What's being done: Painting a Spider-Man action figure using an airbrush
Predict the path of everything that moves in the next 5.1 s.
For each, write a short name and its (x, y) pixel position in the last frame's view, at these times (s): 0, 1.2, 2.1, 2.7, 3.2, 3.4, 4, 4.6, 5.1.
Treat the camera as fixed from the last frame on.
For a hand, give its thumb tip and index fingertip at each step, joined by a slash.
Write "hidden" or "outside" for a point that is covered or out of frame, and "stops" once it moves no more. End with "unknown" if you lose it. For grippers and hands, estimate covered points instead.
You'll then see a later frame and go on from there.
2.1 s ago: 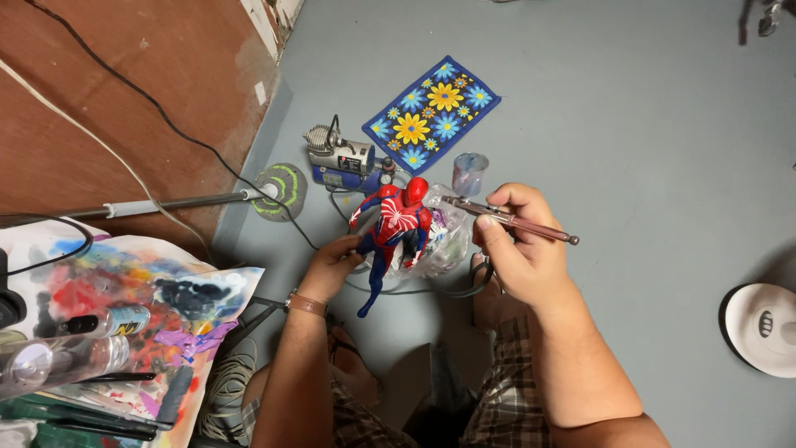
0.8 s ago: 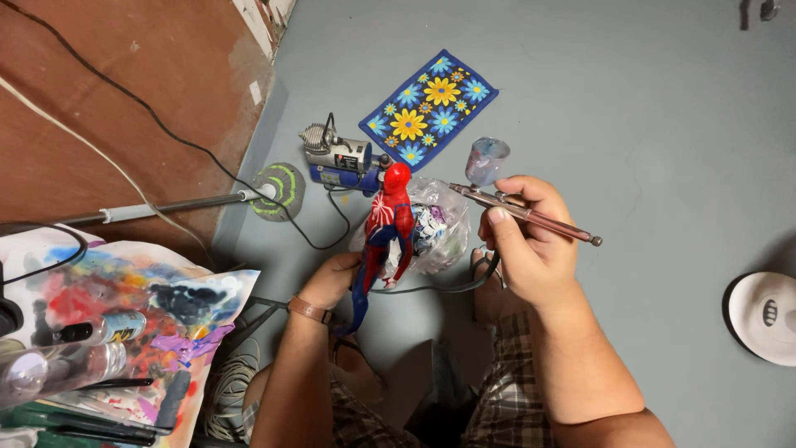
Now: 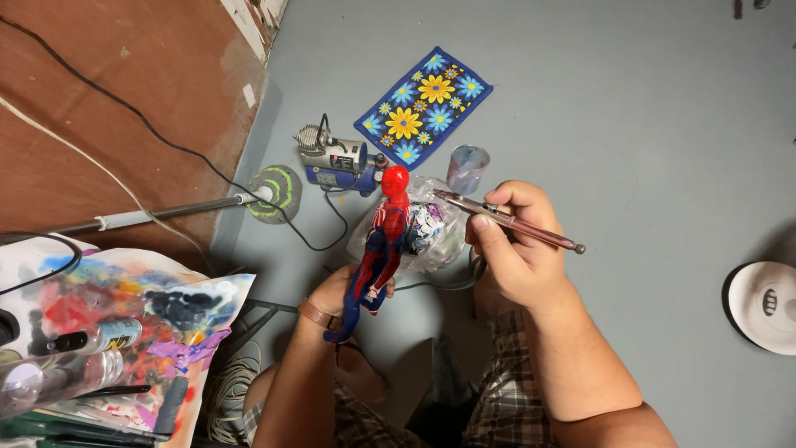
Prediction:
red and blue Spider-Man action figure: (382, 243) (387, 226) (366, 199) (363, 197) stops
red and silver airbrush with paint cup: (499, 217) (515, 199) (517, 187) (502, 187) (502, 184) (503, 181) (485, 189) (487, 188) (479, 194)
left hand: (384, 289)/(386, 283) (370, 265)/(373, 251) (320, 236)/(311, 233) (321, 234)/(309, 230) (321, 234)/(310, 230) (319, 234)/(309, 230) (317, 233)/(311, 232) (306, 233)/(308, 237) (304, 235)/(307, 239)
right hand: (482, 217)/(491, 201) (500, 201)/(511, 189) (506, 189)/(507, 167) (490, 189)/(499, 174) (490, 186)/(499, 170) (492, 183)/(500, 167) (473, 191)/(479, 176) (476, 191)/(482, 176) (469, 197)/(473, 183)

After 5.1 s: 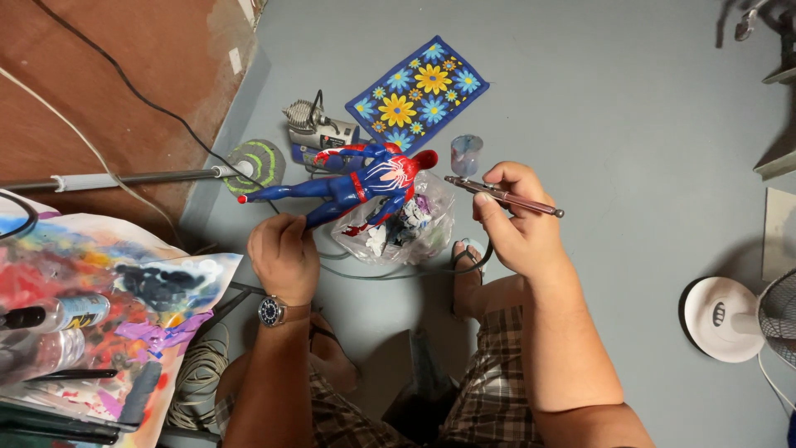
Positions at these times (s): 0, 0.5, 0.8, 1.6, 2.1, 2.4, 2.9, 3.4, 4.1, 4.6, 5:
red and blue Spider-Man action figure: (359, 185) (361, 188) (360, 190) (361, 194) (362, 193) (368, 185) (371, 188) (371, 189) (372, 197) stops
red and silver airbrush with paint cup: (494, 193) (495, 191) (516, 186) (506, 193) (497, 190) (504, 180) (499, 182) (488, 189) (532, 195) (497, 211) (485, 211)
left hand: (299, 219)/(302, 223) (300, 218)/(304, 224) (295, 219)/(300, 225) (291, 223)/(300, 227) (298, 222)/(304, 226) (317, 220)/(308, 217) (319, 225)/(311, 215) (323, 226)/(313, 217) (346, 238)/(339, 226) stops
right hand: (483, 195)/(489, 180) (482, 192)/(488, 177) (504, 189)/(512, 165) (495, 196)/(499, 180) (485, 194)/(488, 173) (493, 183)/(494, 163) (488, 186)/(492, 169) (477, 189)/(481, 174) (520, 194)/(530, 187) (483, 209)/(490, 187) (474, 210)/(482, 194)

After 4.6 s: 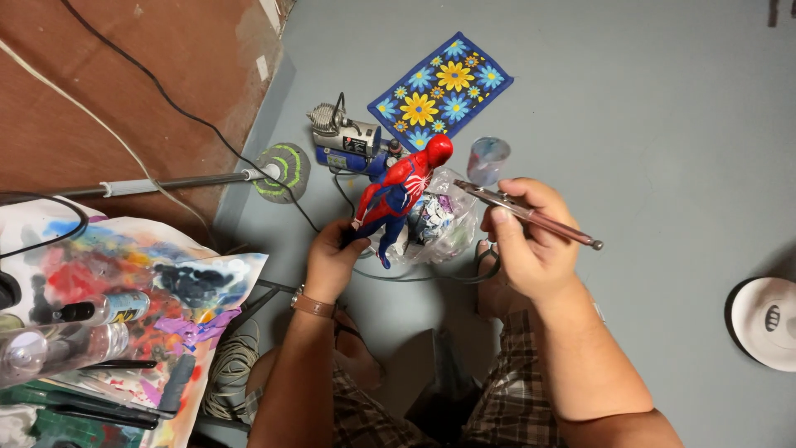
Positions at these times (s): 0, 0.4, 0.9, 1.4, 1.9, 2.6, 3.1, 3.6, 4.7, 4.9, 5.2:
red and blue Spider-Man action figure: (393, 200) (395, 200) (396, 200) (397, 197) (398, 197) (399, 200) (398, 200) (399, 202) (398, 209) (399, 215) (396, 233)
red and silver airbrush with paint cup: (515, 209) (503, 209) (502, 205) (504, 201) (497, 207) (504, 208) (498, 207) (493, 212) (520, 201) (541, 201) (582, 215)
left hand: (369, 238)/(361, 225) (369, 239)/(363, 225) (370, 241)/(363, 226) (369, 238)/(361, 225) (369, 239)/(362, 226) (370, 243)/(368, 229) (370, 243)/(367, 230) (370, 243)/(368, 231) (372, 249)/(369, 233) (374, 255)/(373, 235) (381, 265)/(378, 238)
right hand: (501, 208)/(507, 186) (491, 209)/(500, 193) (491, 205)/(501, 189) (493, 198)/(500, 184) (484, 207)/(492, 192) (490, 207)/(496, 188) (485, 207)/(492, 191) (479, 211)/(487, 196) (507, 201)/(516, 181) (527, 201)/(541, 176) (567, 212)/(592, 187)

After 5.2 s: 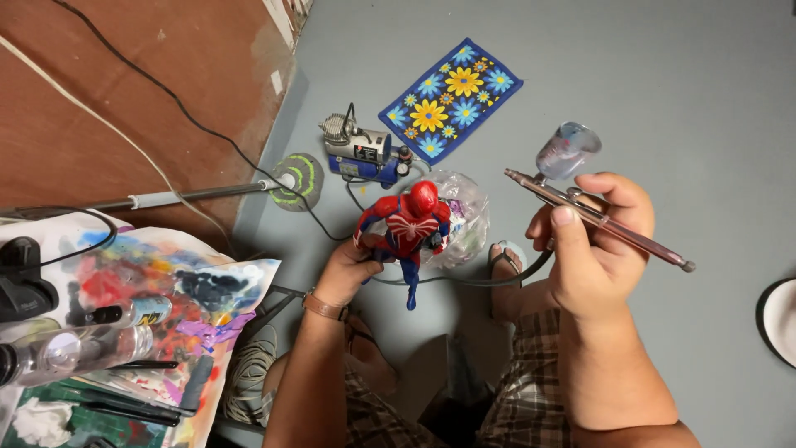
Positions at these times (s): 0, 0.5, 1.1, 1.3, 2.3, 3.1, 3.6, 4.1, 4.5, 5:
red and blue Spider-Man action figure: (405, 236) (410, 211) (393, 203) stops
red and silver airbrush with paint cup: (581, 212) (569, 221) (537, 210) (530, 212) (529, 206) (525, 201) (521, 201) (508, 206) (507, 205) (511, 200)
left hand: (391, 267)/(388, 241) (363, 234)/(351, 232) (335, 232)/(336, 236) stops
right hand: (565, 208)/(590, 183) (546, 221)/(556, 195) (518, 214)/(517, 196) (513, 214)/(514, 198) (512, 209)/(515, 192) (508, 205)/(511, 188) (505, 204)/(509, 188) (493, 209)/(496, 193) (493, 210)/(496, 194) (496, 204)/(499, 188)

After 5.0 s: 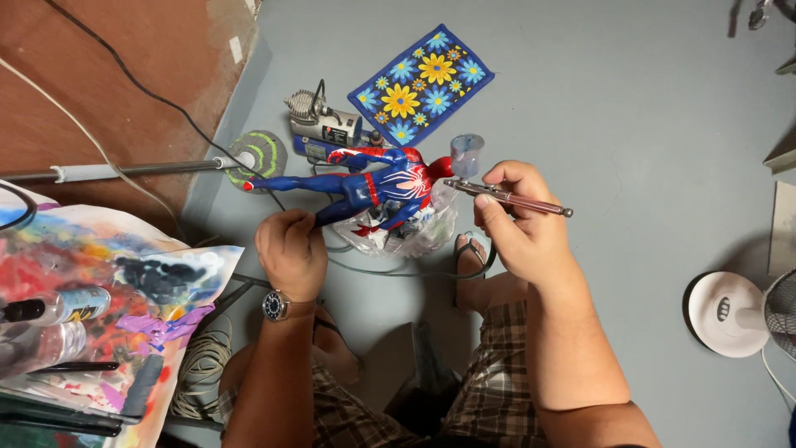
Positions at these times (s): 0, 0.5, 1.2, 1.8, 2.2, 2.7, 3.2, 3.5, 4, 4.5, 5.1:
red and blue Spider-Man action figure: (373, 188) (372, 188) (372, 186) (368, 181) (361, 180) stops
red and silver airbrush with paint cup: (498, 194) (489, 198) (490, 195) (512, 184) (513, 188) (504, 189) (505, 185) (504, 187) (491, 204) stops
left hand: (305, 216)/(310, 225) (307, 216)/(312, 221) (307, 216)/(311, 221) (315, 217)/(311, 219) (313, 216)/(305, 220) (315, 218)/(306, 218) (321, 217)/(309, 217) stops
right hand: (483, 197)/(487, 181) (476, 202)/(478, 186) (478, 200)/(478, 183) (496, 187)/(511, 166) (497, 191)/(501, 168) (489, 190)/(494, 167) (489, 185)/(498, 162) (490, 190)/(503, 168) (477, 207)/(480, 189) stops

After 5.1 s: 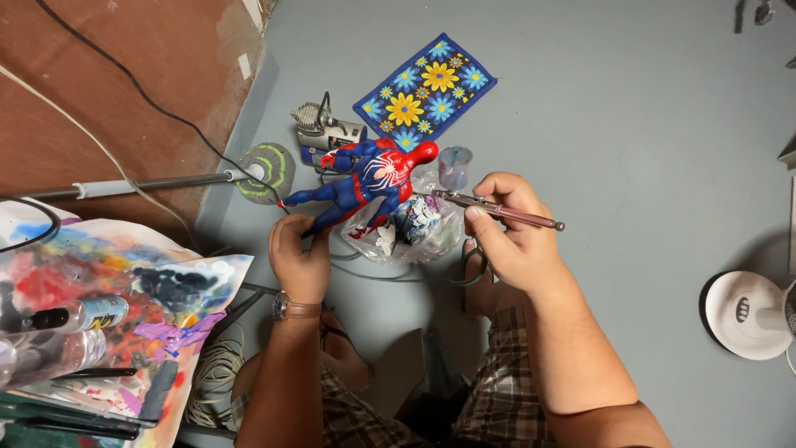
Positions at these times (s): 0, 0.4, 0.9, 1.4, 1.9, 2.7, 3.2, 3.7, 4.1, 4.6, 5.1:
red and blue Spider-Man action figure: (363, 187) (364, 187) (364, 186) (365, 187) (363, 190) (375, 202) (377, 202) (380, 201) (381, 200) (378, 200) (351, 189)
red and silver airbrush with paint cup: (488, 207) (483, 208) (484, 206) (486, 208) (518, 198) (561, 169) (563, 167) (562, 167) (561, 168) (553, 169) (475, 195)
left hand: (327, 223)/(311, 226) (328, 222)/(311, 225) (327, 223)/(311, 225) (325, 223)/(312, 225) (313, 224)/(306, 228) (310, 233)/(312, 231) (310, 233)/(316, 232) (312, 234)/(319, 231) (314, 232)/(320, 230) (315, 225)/(323, 227) (305, 227)/(311, 231)
right hand: (472, 209)/(477, 194) (469, 212)/(474, 196) (471, 208)/(474, 194) (472, 210)/(481, 194) (505, 204)/(517, 184) (550, 169)/(566, 151) (551, 167)/(566, 149) (549, 167)/(564, 149) (547, 168)/(561, 150) (540, 169)/(549, 149) (465, 196)/(466, 179)

